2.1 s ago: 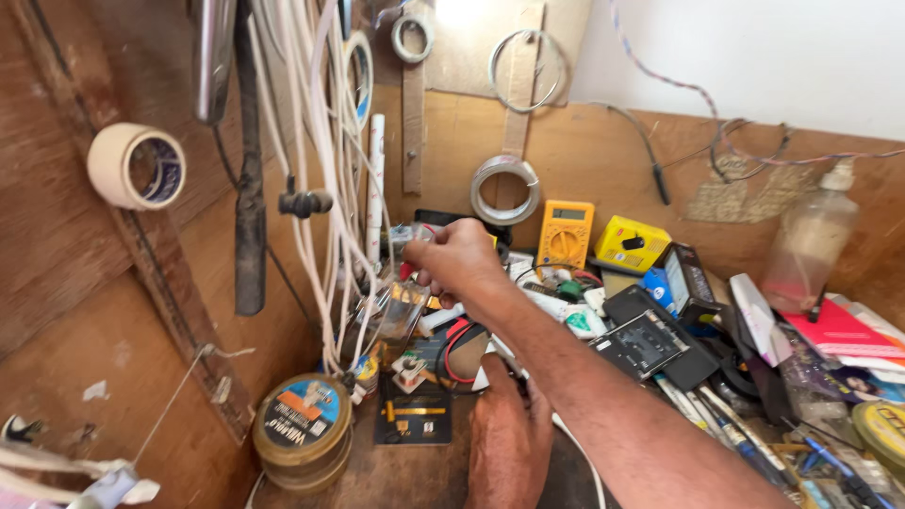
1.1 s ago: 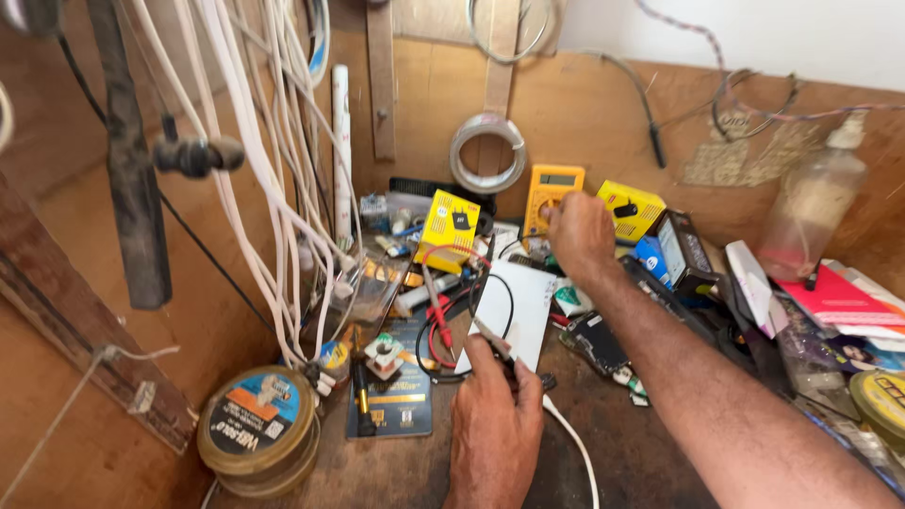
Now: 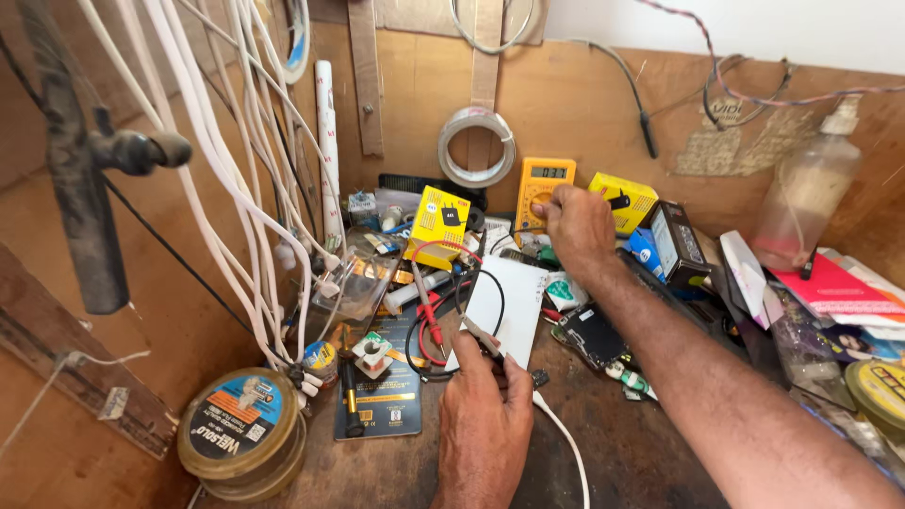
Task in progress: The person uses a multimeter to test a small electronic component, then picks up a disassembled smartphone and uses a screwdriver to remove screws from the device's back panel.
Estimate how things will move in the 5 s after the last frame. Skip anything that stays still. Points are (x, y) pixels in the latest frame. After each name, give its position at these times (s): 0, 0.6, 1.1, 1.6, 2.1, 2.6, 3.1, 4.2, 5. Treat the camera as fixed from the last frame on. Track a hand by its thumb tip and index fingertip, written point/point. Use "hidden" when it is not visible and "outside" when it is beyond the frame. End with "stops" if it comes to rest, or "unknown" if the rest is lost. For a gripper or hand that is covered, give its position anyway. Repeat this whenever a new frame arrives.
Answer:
red multimeter probe: (427, 307) (427, 307) (421, 315) (526, 176) (592, 330) (596, 368) (595, 372) (615, 398) (608, 399)
left hand: (514, 359)/(486, 350) (513, 364)/(486, 349) (510, 367)/(481, 352) (508, 366)/(478, 357) (505, 366)/(463, 334) (506, 363)/(476, 346) (507, 360)/(476, 339) (511, 361)/(486, 344) (512, 364)/(482, 334)
right hand: (536, 203)/(554, 213) (537, 214)/(552, 211) (422, 307)/(457, 288) (522, 161)/(527, 189) (571, 348)/(562, 339) (569, 382)/(566, 373) (563, 385)/(561, 381) (575, 388)/(573, 385) (563, 391)/(563, 387)

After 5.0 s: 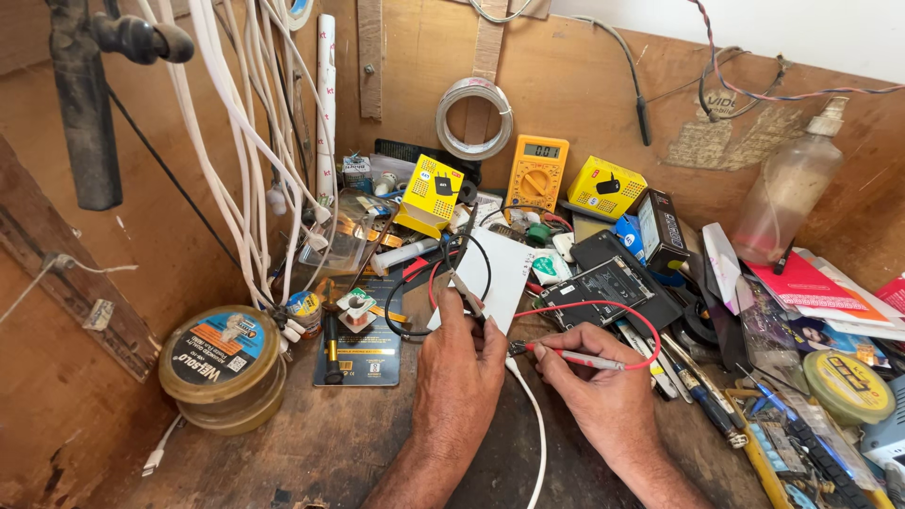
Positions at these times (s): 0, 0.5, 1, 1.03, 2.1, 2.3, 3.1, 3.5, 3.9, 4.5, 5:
red multimeter probe: (583, 359) (577, 360) (582, 361) (582, 361) (581, 300) (540, 310) (502, 362) (488, 333) (474, 304) (467, 306) (468, 310)
black multimeter probe: (470, 300) (467, 301) (466, 302) (466, 303) (465, 304) (452, 279) (543, 272) (557, 293) (547, 307) stops
left hand: (493, 324)/(466, 294) (492, 324)/(465, 298) (492, 326)/(465, 302) (492, 326)/(465, 302) (490, 327)/(465, 305) (482, 308)/(477, 296) (540, 296)/(526, 295) (528, 309)/(531, 305) (475, 329)/(437, 248) (493, 326)/(476, 313) (493, 329)/(479, 320)
right hand: (540, 354)/(540, 351) (538, 357)/(541, 354) (539, 355)/(542, 353) (540, 355)/(541, 353) (559, 311)/(538, 321) (536, 318)/(521, 313) (523, 326)/(508, 321) (544, 314)/(518, 321) (546, 310)/(527, 321) stops

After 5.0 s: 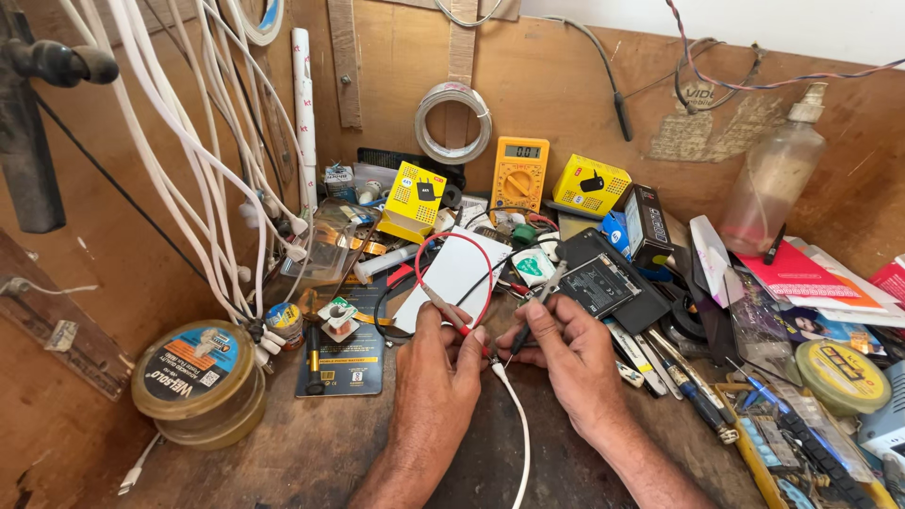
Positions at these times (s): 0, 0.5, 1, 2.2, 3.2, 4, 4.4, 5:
black multimeter probe: (533, 314) (546, 315) (551, 315) (556, 316) (565, 344) (565, 345) (563, 344) (570, 343)
right hand: (536, 308)/(517, 318) (535, 317)/(531, 314) (524, 334)/(525, 322) (531, 330)/(530, 323) (531, 350)/(534, 350) stops

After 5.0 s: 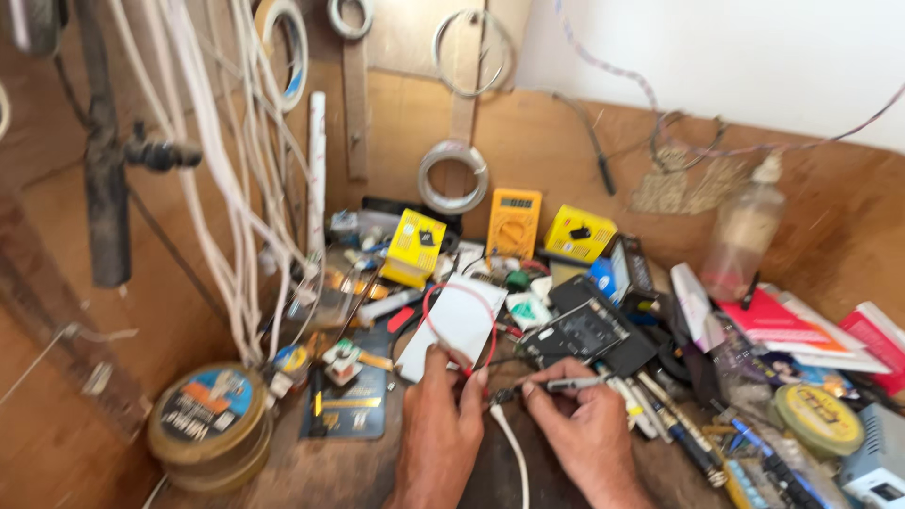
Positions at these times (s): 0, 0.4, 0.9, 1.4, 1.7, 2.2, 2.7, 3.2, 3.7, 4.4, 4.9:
red multimeter probe: (457, 359) (449, 355) (449, 358) (450, 357) (452, 358) (453, 357) (453, 358) (453, 360) (451, 356) (448, 351) (441, 316)
black multimeter probe: (564, 385) (561, 385) (563, 386) (561, 386) (562, 386) (562, 385) (562, 384) (564, 387) (572, 349) (427, 319) (427, 319)
white charging cable: (519, 457) (519, 457) (519, 457) (519, 457) (519, 457) (519, 457) (519, 457) (519, 457) (519, 457) (511, 470) (547, 472)
small charging port circuit board: (503, 396) (503, 396) (503, 396) (503, 396) (503, 396) (503, 396) (503, 396) (503, 396) (503, 396) (503, 396) (512, 372)
left hand: (477, 374)/(464, 362) (475, 373)/(458, 357) (473, 375)/(459, 359) (473, 378)/(459, 358) (473, 377)/(459, 359) (473, 377)/(460, 360) (473, 376)/(458, 364) (473, 377)/(459, 359) (474, 375)/(459, 366) (473, 370)/(456, 363) (455, 304)/(439, 341)
right hand: (527, 387)/(529, 389) (525, 391)/(526, 389) (527, 391)/(527, 389) (526, 392)/(527, 391) (525, 390)/(527, 392) (526, 389)/(526, 392) (524, 389)/(527, 393) (525, 392)/(528, 393) (540, 369)/(546, 344) (497, 449)/(531, 448) (524, 422)/(537, 441)

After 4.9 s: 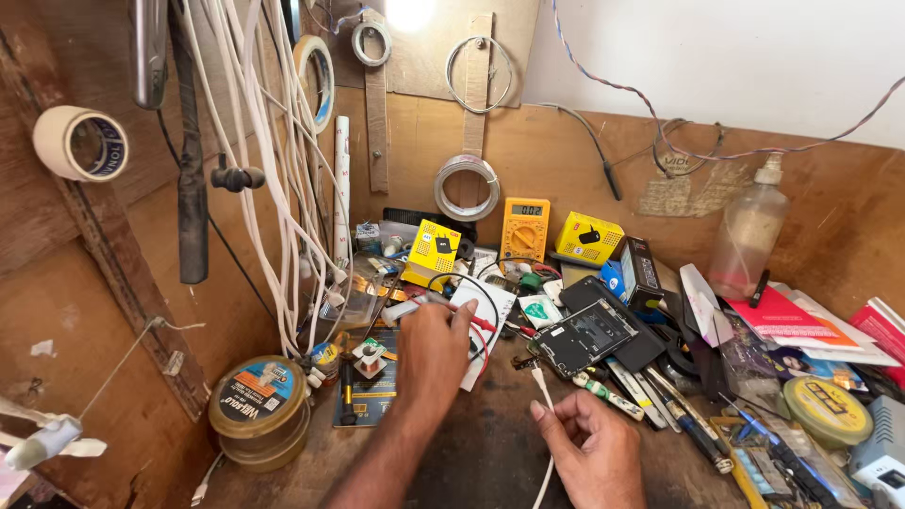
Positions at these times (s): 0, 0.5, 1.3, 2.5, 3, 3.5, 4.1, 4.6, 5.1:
red multimeter probe: (461, 312) hidden hidden hidden hidden hidden hidden (480, 367) (480, 367)
white charging cable: (553, 441) (541, 453) (513, 433) (515, 499) (519, 484) (493, 466) (475, 465) (461, 460) (419, 450)
small charging port circuit board: (526, 362) (518, 356) (506, 348) (508, 361) (506, 346) (541, 345) (521, 358) (551, 344) (527, 343)
left hand: (474, 301)/(459, 335) (527, 356)/(516, 361) (500, 338)/(498, 339) (504, 354)/(505, 360) (489, 334)/(493, 341) (510, 358)/(516, 360) (509, 373)/(510, 377) (489, 355)/(494, 335) (430, 296)/(436, 287)
right hand: (539, 409)/(552, 427) (526, 408)/(534, 409) (501, 358)/(506, 375) (506, 371)/(516, 384) (515, 366)/(516, 385) (540, 359)/(542, 346) (533, 355)/(515, 366) (554, 346)/(546, 354) (530, 351)/(533, 364)

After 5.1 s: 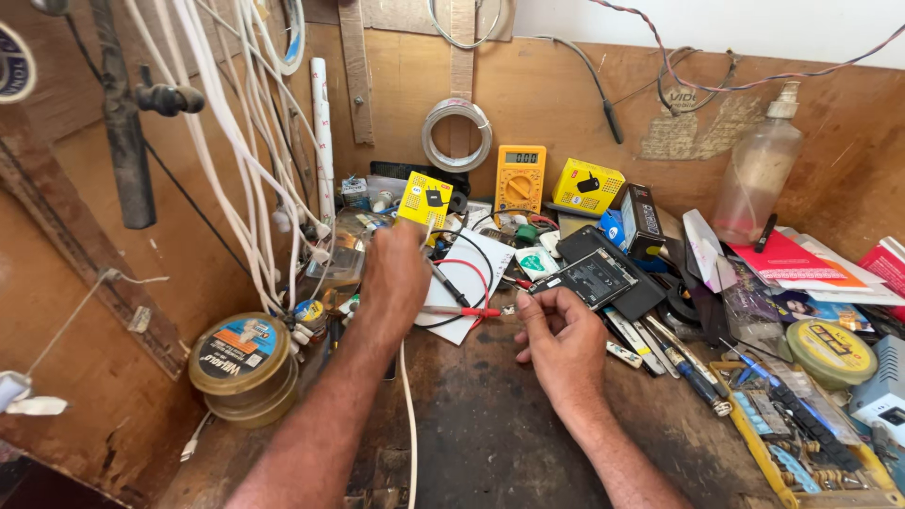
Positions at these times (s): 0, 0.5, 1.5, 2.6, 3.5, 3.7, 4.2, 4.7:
small charging port circuit board: (518, 291) (516, 291) (635, 295) (619, 310) (574, 263) (546, 254) (536, 274) (538, 272)
disassembled smartphone: (583, 283) (583, 283) (594, 280) (496, 260) (503, 325) stops
left hand: (415, 247)/(421, 238) (420, 270)/(431, 255) (583, 304)/(558, 272) (506, 256)/(508, 250) (511, 317)/(519, 281) stops
right hand: (521, 299)/(524, 313) (518, 297)/(521, 313) (657, 280)/(657, 282) (643, 290)/(640, 289) (580, 267)/(575, 258) (554, 259)/(556, 255) (546, 273)/(549, 274) (548, 272)/(550, 268)

